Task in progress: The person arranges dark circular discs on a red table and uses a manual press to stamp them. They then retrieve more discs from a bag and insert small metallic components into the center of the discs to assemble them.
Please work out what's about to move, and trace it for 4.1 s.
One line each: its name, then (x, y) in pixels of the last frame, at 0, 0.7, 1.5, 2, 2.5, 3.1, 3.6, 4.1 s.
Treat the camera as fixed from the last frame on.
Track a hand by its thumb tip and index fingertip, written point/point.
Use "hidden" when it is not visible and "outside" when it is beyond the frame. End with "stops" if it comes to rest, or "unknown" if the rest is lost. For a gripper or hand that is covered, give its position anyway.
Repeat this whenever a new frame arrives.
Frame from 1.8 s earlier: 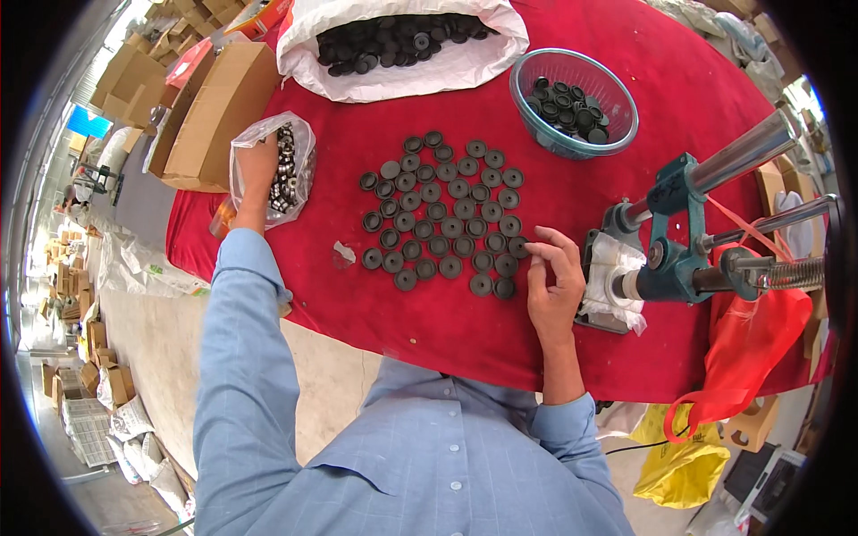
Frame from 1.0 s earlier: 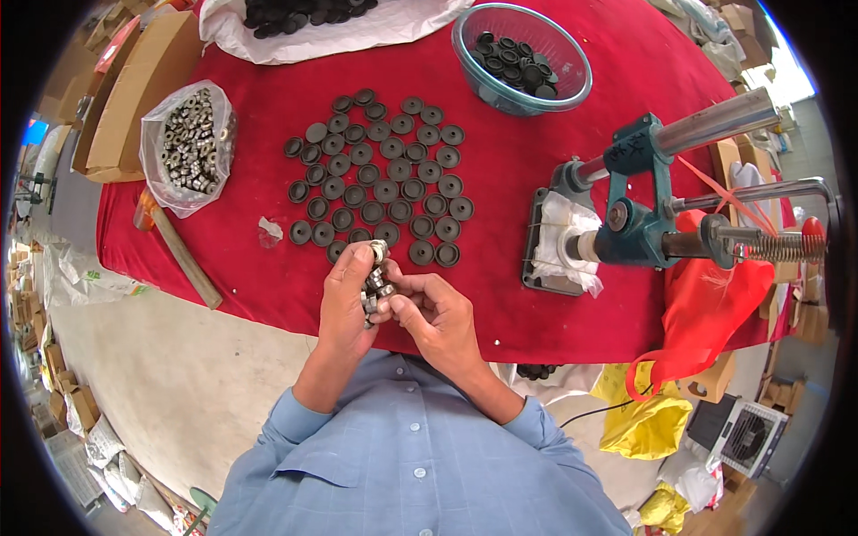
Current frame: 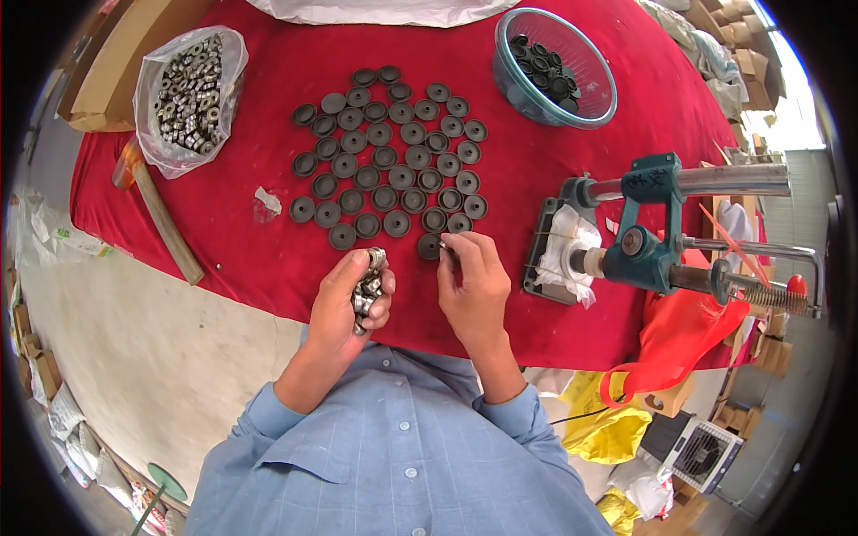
handful of metal bearings: (367, 288) (373, 295) (379, 294) (387, 302) (380, 305) (377, 304) (375, 304) (369, 298)
small silver bearing: (444, 247) (434, 244) (432, 246) (425, 250) stops
small silver bearing: hidden hidden hidden (405, 283) (466, 229) (459, 224) stops
left hand: (356, 250)/(377, 260) (364, 256)/(385, 268) (375, 258)/(395, 271) (389, 270)/(407, 281) (381, 264)/(400, 281) unknown
right hand: (445, 254)/(448, 237) (438, 260)/(435, 240) (438, 272)/(432, 242) (413, 296)/(407, 264) (460, 243)/(468, 227) (461, 233)/(464, 220) (464, 236)/(464, 220) (463, 257)/(458, 227)

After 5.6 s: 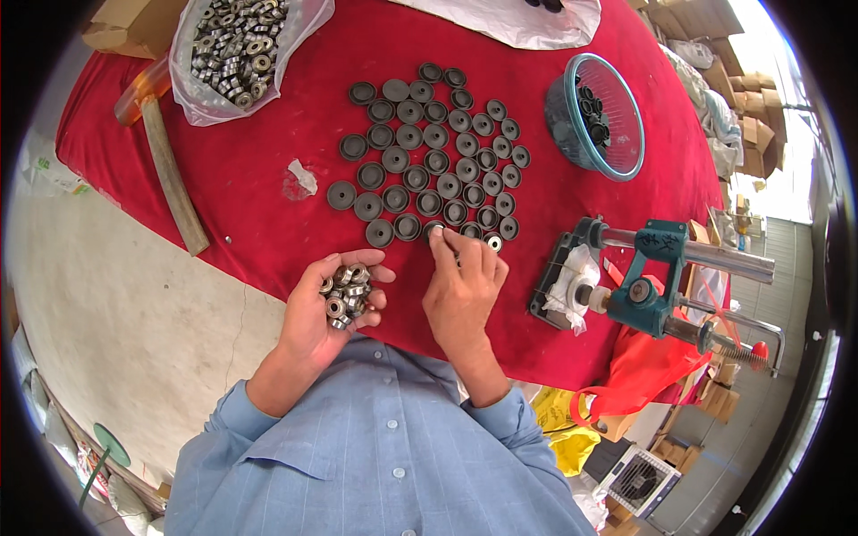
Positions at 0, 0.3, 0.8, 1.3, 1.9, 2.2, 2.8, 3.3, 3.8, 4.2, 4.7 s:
handful of metal bearings: (346, 295) (346, 291) (330, 293) (322, 290) (320, 292) (321, 284) (317, 285) stops
small silver bearing: hidden hidden hidden hidden hidden hidden (364, 249) (367, 208) stops
left hand: (333, 254)/(375, 254) (329, 255)/(374, 245) (315, 262)/(356, 247) (305, 257)/(344, 246) (301, 261)/(339, 246) (299, 256)/(338, 235) (299, 257)/(330, 238) (302, 255)/(333, 241) (302, 254)/(334, 234) (295, 253)/(330, 230) (294, 254)/(327, 234)
right hand: (439, 261)/(437, 233) (387, 283)/(385, 253) (388, 257)/(392, 239) (387, 262)/(382, 236) (380, 268)/(382, 243) (376, 270)/(376, 240) (364, 260)/(371, 240) (369, 223)/(370, 205) (385, 243)/(374, 208) (337, 281)/(327, 253) (350, 230)/(357, 206)

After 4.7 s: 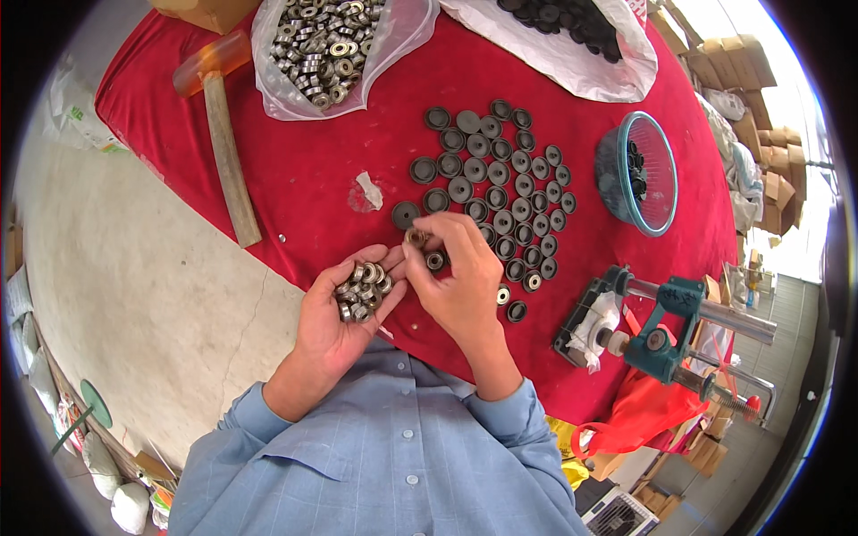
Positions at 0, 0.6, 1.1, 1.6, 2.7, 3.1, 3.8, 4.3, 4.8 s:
handful of metal bearings: (362, 291) (359, 294) (359, 292) (354, 292) (354, 295) (366, 297) (422, 318) stops
small silver bearing: (417, 237) (401, 213) stops
small silver bearing: hidden hidden hidden (380, 280) (457, 194) stops
small silver bearing: hidden hidden hidden hidden hidden hidden (538, 285) (548, 266) (547, 265)
left hand: (345, 262)/(380, 248) (344, 268)/(378, 254) (342, 265)/(377, 247) (336, 264)/(369, 245) (337, 267)/(371, 253) (353, 268)/(389, 251) (422, 287)/(452, 278) (414, 288)/(445, 285) (416, 289)/(446, 287)
right hand: (407, 249)/(420, 228) (399, 226)/(404, 212) (414, 249)/(408, 218) (388, 288)/(388, 259) (460, 222)/(459, 194) (436, 275)/(434, 244) (511, 290)/(529, 280) (536, 280)/(546, 260) (533, 289)/(543, 262)

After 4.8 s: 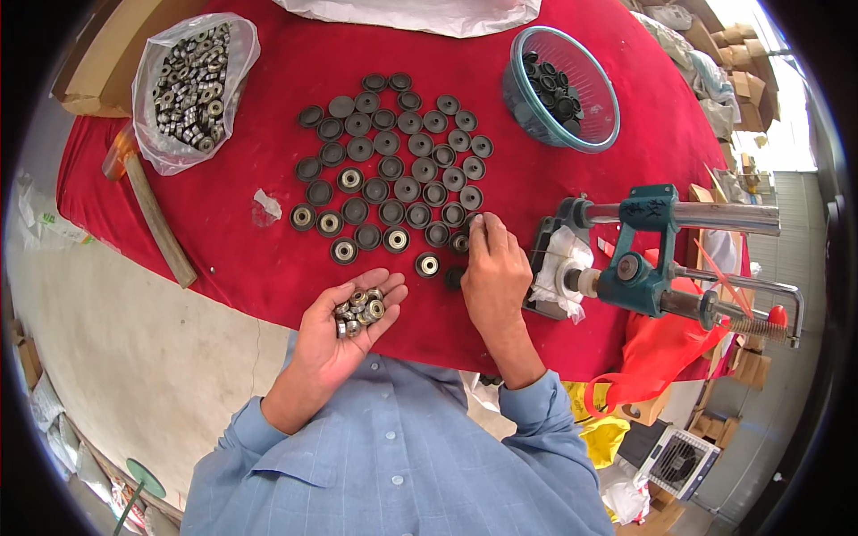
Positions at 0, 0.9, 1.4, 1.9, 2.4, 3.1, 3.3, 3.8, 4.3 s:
small silver bearing: hidden (400, 297) (469, 196) stops
small silver bearing: hidden hidden hidden hidden hidden (442, 220) (465, 176) (452, 178) (450, 179)
right hand: (479, 250)/(479, 218) (392, 301)/(398, 280) (467, 204)/(476, 190) (475, 231)/(471, 197) (400, 306)/(399, 279) (444, 232)/(445, 213) (467, 185)/(469, 171) (460, 194)/(453, 175) (444, 224)/(435, 195)

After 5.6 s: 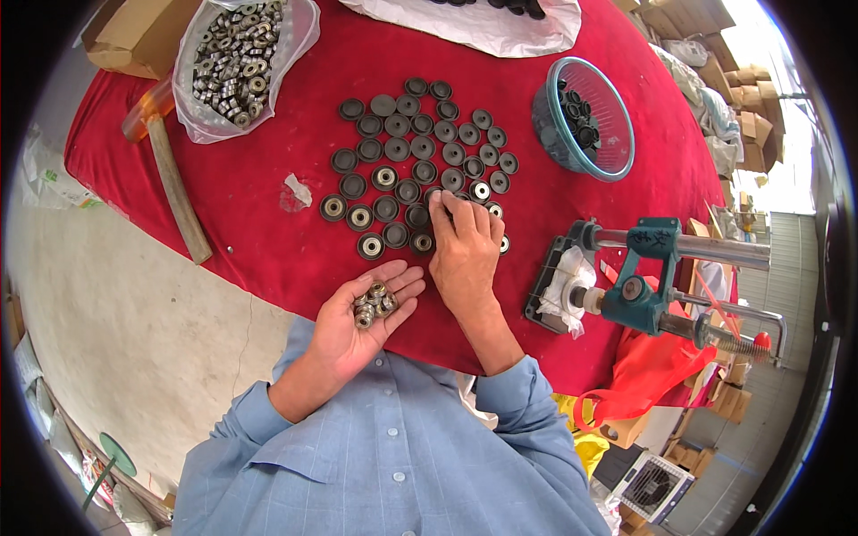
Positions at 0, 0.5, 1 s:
right hand: (443, 225)/(437, 199) (396, 305)/(385, 285) (417, 252)/(419, 243)

